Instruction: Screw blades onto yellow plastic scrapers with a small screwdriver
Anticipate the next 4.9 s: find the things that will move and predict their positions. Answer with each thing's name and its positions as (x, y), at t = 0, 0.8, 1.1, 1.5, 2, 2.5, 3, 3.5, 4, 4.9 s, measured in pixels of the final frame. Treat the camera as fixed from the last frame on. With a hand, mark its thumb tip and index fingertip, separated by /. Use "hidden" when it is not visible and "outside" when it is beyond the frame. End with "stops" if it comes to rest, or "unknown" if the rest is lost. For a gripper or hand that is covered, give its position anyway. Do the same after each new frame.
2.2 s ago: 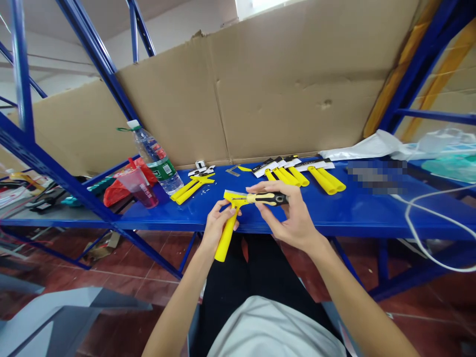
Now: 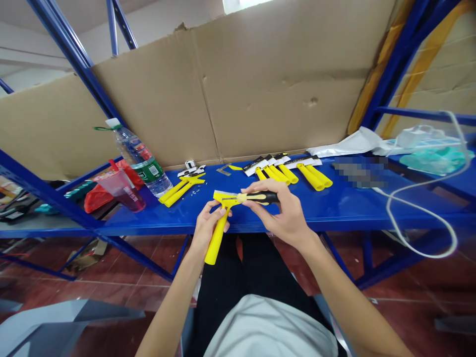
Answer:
black and yellow screwdriver: (252, 198) (250, 197) (249, 202) (248, 202) (242, 202) (240, 201) (245, 205) (252, 198) stops
right hand: (248, 203)/(253, 191) (247, 203)/(250, 188) (245, 208)/(248, 198) (240, 212)/(246, 196) (243, 212)/(239, 197) (241, 212)/(237, 195) (240, 211)/(240, 196) (246, 209)/(253, 189) (251, 206)/(254, 188) (247, 208)/(252, 196)

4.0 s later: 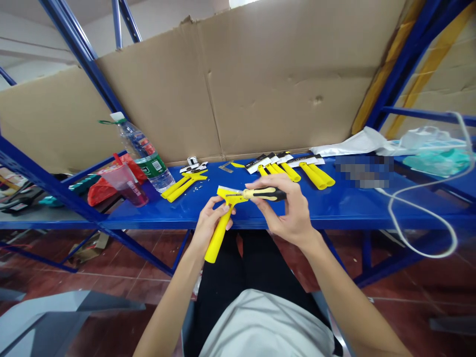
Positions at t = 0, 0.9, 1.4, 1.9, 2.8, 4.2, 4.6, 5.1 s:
yellow plastic scraper: (221, 225) (221, 225) (222, 226) (223, 226) (225, 228) (175, 208) (184, 207) (190, 207)
black and yellow screwdriver: (257, 194) (255, 197) (257, 194) (261, 192) (260, 195) (234, 159) (227, 163) (227, 165)
left hand: (231, 205)/(224, 198) (231, 206)/(222, 200) (232, 207)/(224, 200) (235, 207)/(224, 201) (237, 209)/(226, 203) (174, 191)/(165, 186) (183, 194)/(175, 188) (189, 194)/(183, 188)
right hand: (256, 201)/(261, 183) (251, 203)/(258, 191) (252, 204)/(260, 182) (250, 202)/(267, 182) (250, 205)/(265, 184) (231, 155)/(241, 148) (226, 157)/(231, 155) (226, 160)/(231, 157)

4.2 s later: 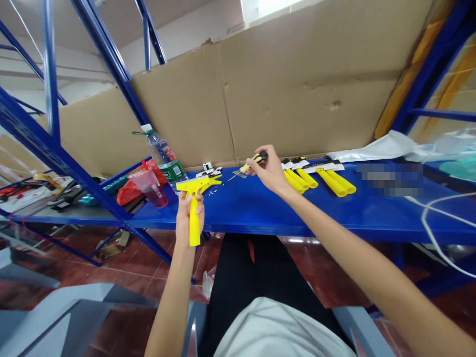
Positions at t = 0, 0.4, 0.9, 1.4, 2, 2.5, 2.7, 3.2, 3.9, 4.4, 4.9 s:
yellow plastic scraper: (194, 210) (201, 210) (207, 210) (209, 211) (227, 219) (233, 223) stops
black and yellow screwdriver: (250, 165) (241, 168) (241, 171) (242, 165) (271, 170) (282, 183) (279, 185) stops
left hand: (194, 194)/(186, 189) (201, 197)/(194, 192) (206, 197)/(200, 191) (209, 197)/(203, 190) (228, 204)/(227, 196) (234, 206)/(230, 196) stops
right hand: (246, 161)/(256, 155) (240, 163)/(246, 160) (240, 165)/(246, 163) (240, 158)/(248, 158) (272, 161)/(283, 157) (284, 177)/(294, 171) (280, 179)/(290, 173) (277, 180)/(288, 175) stops

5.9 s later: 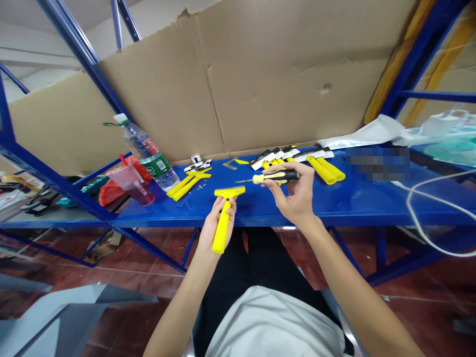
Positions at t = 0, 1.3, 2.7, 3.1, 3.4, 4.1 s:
left hand: (225, 200)/(225, 189) (226, 200)/(224, 190) (234, 201)/(228, 189) stops
right hand: (265, 184)/(282, 167) (262, 182)/(279, 158) (269, 183)/(285, 152) (269, 184)/(286, 150) (269, 185)/(283, 153) (267, 187)/(278, 153)

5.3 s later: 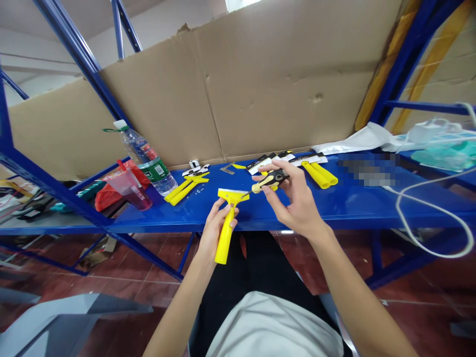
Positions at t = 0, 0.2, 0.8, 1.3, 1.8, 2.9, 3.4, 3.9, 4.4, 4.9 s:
right hand: (263, 193)/(270, 162) (262, 192)/(275, 159) (263, 193)/(274, 159) (261, 194)/(272, 161) (260, 193)/(269, 161) (263, 187)/(271, 167) (259, 191)/(265, 169) (259, 190)/(267, 173) (258, 192)/(262, 175) (257, 191)/(268, 176)

